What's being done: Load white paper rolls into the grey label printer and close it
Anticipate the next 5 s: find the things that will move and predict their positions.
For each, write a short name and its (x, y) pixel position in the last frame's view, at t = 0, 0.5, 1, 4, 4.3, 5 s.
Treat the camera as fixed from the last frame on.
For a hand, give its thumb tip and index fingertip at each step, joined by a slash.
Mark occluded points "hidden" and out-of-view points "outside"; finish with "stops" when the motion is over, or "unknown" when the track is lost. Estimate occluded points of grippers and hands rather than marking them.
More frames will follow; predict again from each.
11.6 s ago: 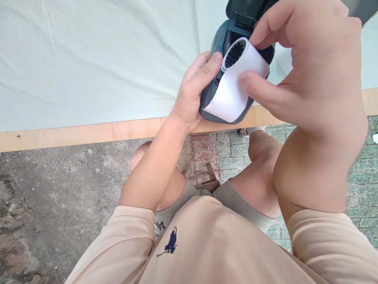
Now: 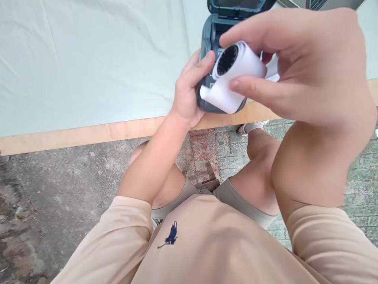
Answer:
grey label printer: (224, 65) (228, 69) hidden (229, 59) (230, 58) (234, 62)
white paper roll with wide ribbed core: (239, 67) (236, 58) hidden (332, 45) stops
white paper roll with narrow core: (272, 69) (272, 69) (272, 69) (272, 69) (281, 64) hidden
left hand: (212, 49)/(224, 55) (219, 61)/(219, 57) unknown
right hand: (243, 86)/(227, 46) (238, 63)/(241, 44) unknown

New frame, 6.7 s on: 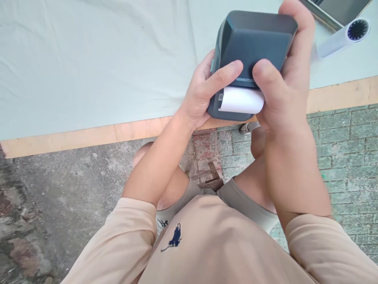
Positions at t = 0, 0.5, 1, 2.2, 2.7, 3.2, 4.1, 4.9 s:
grey label printer: (251, 65) (247, 62) (246, 61) (242, 63) (244, 61) (246, 58) (252, 64) (246, 63)
white paper roll with wide ribbed core: (344, 38) (344, 38) (344, 38) (344, 38) (317, 47) (278, 60) (246, 93) (239, 89)
white paper roll with narrow core: (242, 99) (244, 92) (241, 80) hidden hidden hidden hidden hidden
left hand: (240, 60)/(242, 54) (219, 57)/(237, 55) (213, 55)/(224, 57) (224, 43)/(240, 43) (227, 41)/(238, 41) (231, 47)/(244, 46) (231, 50)/(245, 48) (215, 52)/(220, 64)
right hand: (256, 68)/(284, 2) (259, 63)/(274, 11) (273, 55)/(297, 21) unknown

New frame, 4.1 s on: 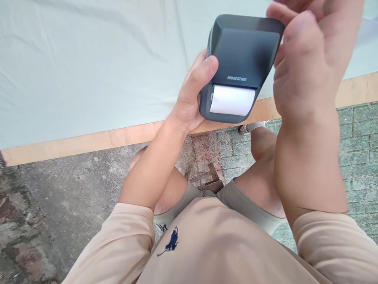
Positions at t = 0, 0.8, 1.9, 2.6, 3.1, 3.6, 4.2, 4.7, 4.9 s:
grey label printer: (239, 69) (236, 68) (224, 67) (228, 65) (229, 68) (230, 72) (234, 70) (237, 70) (225, 68)
white paper roll with wide ribbed core: (233, 99) (231, 93) (310, 34) (280, 62) stops
white paper roll with narrow core: hidden hidden hidden hidden (253, 72) (249, 52) (237, 70) (231, 104) (219, 109)
left hand: (218, 56)/(231, 54) (205, 58)/(211, 68) (203, 49)/(221, 53) (208, 49)/(221, 53) (225, 63)/(235, 56) (224, 63)/(231, 60) (228, 84)/(232, 58) (216, 64)/(225, 54) (211, 67)/(214, 54)
right hand: (272, 41)/outside (255, 66)/(268, 17) (295, 63)/(298, 15) unknown

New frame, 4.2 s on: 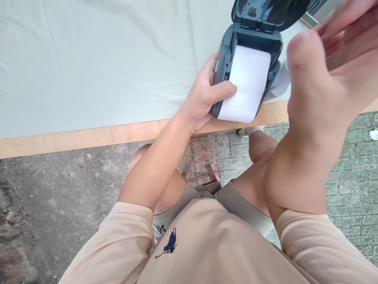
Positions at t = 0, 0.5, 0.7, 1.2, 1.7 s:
grey label printer: (245, 73) (250, 72) (242, 69) (243, 70) (238, 79)
white paper roll with narrow core: (249, 73) (240, 105) (231, 109) (238, 105) (241, 76)
left hand: (238, 86)/(245, 61) (229, 65)/(238, 56) (227, 68)/(233, 55) (206, 65)/(226, 56) (202, 54)/(218, 75)
right hand: (297, 38)/(308, 23) (302, 37)/outside (248, 81)/outside unknown

